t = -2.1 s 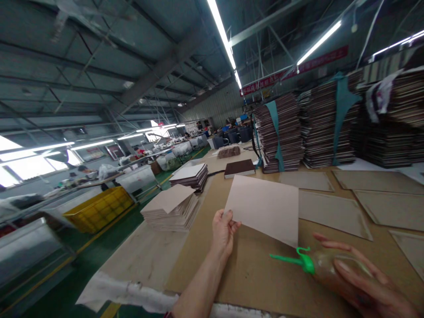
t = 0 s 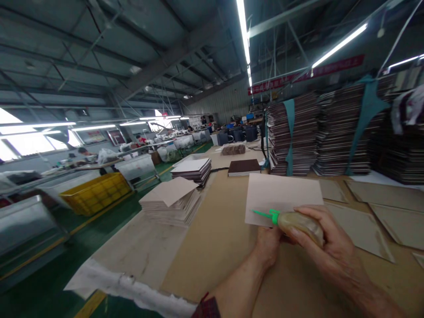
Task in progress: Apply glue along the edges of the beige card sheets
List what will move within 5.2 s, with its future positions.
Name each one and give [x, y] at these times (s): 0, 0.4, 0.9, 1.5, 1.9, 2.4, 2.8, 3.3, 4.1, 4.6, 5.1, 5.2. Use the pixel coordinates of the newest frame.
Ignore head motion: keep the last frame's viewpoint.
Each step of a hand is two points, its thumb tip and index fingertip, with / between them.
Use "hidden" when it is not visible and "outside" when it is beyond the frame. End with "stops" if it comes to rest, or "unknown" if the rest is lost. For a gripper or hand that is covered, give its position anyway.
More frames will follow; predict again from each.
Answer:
glue bottle with green nozzle: [298, 227] [295, 238] [300, 233] [303, 232] [306, 221] [309, 216] [306, 218] [324, 198] [326, 204] [328, 201] [337, 197] [344, 198]
beige card sheet: [283, 199] [292, 205] [293, 206] [295, 206] [298, 207] [297, 212] [297, 212] [302, 219] [303, 219] [305, 220] stops
left hand: [291, 220]/[290, 221] [293, 224]/[290, 224] [296, 225]/[294, 226] [301, 226]/[299, 229] [302, 228]/[301, 234] [302, 228]/[303, 235] [302, 227]/[301, 235] [306, 233]/[305, 247] [306, 233]/[305, 247] stops
right hand: [295, 225]/[297, 214] [291, 234]/[289, 225] [295, 234]/[292, 225] [300, 233]/[297, 223] [303, 219]/[303, 209] [303, 218]/[301, 210] [303, 214]/[301, 206] [317, 196]/[321, 185] [323, 199]/[324, 189] [325, 197]/[328, 187] [330, 196]/[333, 186] [335, 196]/[337, 188]

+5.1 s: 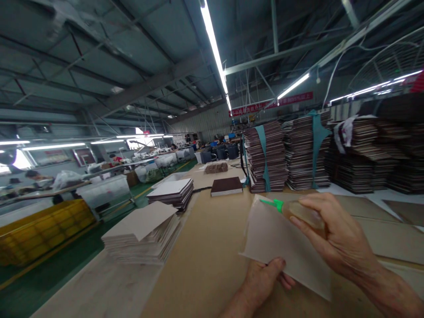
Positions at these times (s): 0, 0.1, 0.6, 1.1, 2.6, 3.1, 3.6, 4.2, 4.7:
glue bottle with green nozzle: [303, 216] [308, 216] [312, 216] [322, 220] [350, 234] [358, 238] [356, 238] [374, 248] [388, 258]
left hand: [287, 256]/[289, 272] [286, 256]/[289, 274] [289, 260]/[291, 281] [290, 261]/[290, 284] [289, 259]/[287, 282] [291, 259]/[286, 283] [290, 260]/[285, 285] [286, 260]/[283, 282] [285, 259]/[281, 283]
right hand: [297, 215]/[299, 205] [301, 215]/[302, 207] [306, 218]/[306, 207] [311, 217]/[312, 209] [338, 232]/[339, 223] [343, 233]/[345, 226] [349, 237]/[349, 231] [359, 244]/[360, 237] [375, 253]/[375, 247]

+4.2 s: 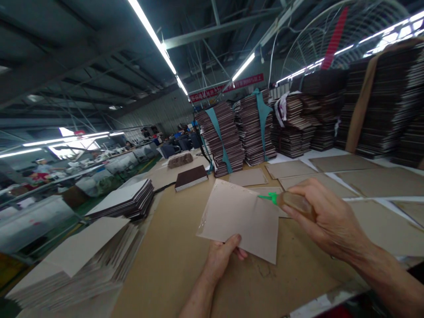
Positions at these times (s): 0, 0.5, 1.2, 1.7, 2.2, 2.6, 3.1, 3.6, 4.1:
glue bottle with green nozzle: [295, 204] [303, 208] [309, 210] [310, 211] [308, 210] [314, 221] [310, 214] [314, 230] [310, 253]
left hand: [240, 235]/[242, 253] [240, 234]/[241, 254] [238, 234]/[240, 250] [238, 234]/[239, 251] [238, 234]/[238, 250] [237, 232]/[237, 248] [238, 232]/[237, 245] [236, 230]/[234, 236] [236, 230]/[234, 236]
right hand: [286, 204]/[287, 198] [296, 207]/[297, 202] [300, 209]/[301, 205] [302, 210]/[303, 207] [301, 210]/[303, 204] [305, 220]/[305, 212] [304, 216]/[304, 209] [308, 229]/[310, 220] [304, 251]/[300, 240]

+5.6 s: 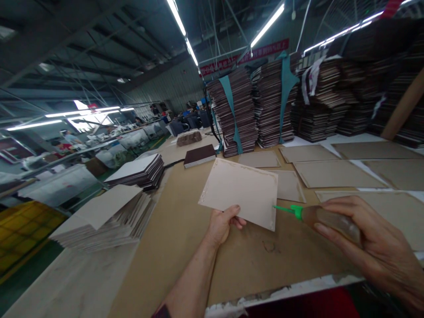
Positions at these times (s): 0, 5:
beige card sheet: [97, 207] [201, 180]
left hand: [243, 207]/[240, 211] [201, 188]/[198, 197]

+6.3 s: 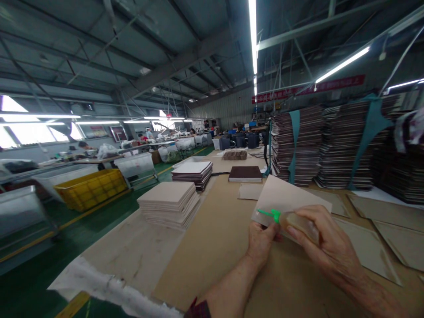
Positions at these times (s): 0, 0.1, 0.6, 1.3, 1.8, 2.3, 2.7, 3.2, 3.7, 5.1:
glue bottle with green nozzle: [298, 226] [295, 231] [307, 223] [312, 214] [316, 197] [320, 193] [325, 191] [321, 198] [320, 201] [342, 201]
beige card sheet: [291, 208] [291, 211] [293, 214] [290, 214] [297, 218] [297, 219] [297, 219] [296, 219] [297, 222] [301, 226]
left hand: [284, 222]/[278, 228] [284, 223]/[279, 228] [285, 224]/[281, 230] [283, 221]/[277, 224] [288, 225]/[282, 228] [288, 226]/[281, 228] [288, 226]/[281, 229] [288, 225]/[281, 229] [289, 227]/[282, 231] [288, 230]/[282, 228]
right hand: [291, 228]/[292, 221] [290, 229]/[290, 223] [299, 223]/[301, 216] [305, 212]/[308, 205] [310, 193]/[315, 187] [315, 190]/[318, 186] [316, 190]/[319, 185] [314, 196]/[316, 190] [314, 196]/[316, 192] [334, 200]/[336, 195]

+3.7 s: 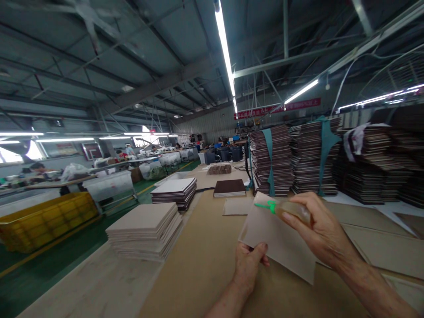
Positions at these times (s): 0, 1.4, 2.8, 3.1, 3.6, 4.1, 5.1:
glue bottle with green nozzle: [292, 213] [309, 211] [345, 232] [340, 229] [349, 233] [335, 227] [366, 246]
left hand: [271, 242]/[265, 247] [270, 246]/[266, 243] [264, 242]/[258, 236] [267, 245]/[261, 240] [263, 242]/[255, 237] [265, 244]/[257, 238] [262, 241]/[253, 235]
right hand: [287, 209]/[288, 204] [302, 210]/[304, 206] [329, 223]/[331, 222] [325, 221]/[329, 220] [338, 230]/[343, 230] [326, 224]/[329, 223] [355, 240]/[359, 244]

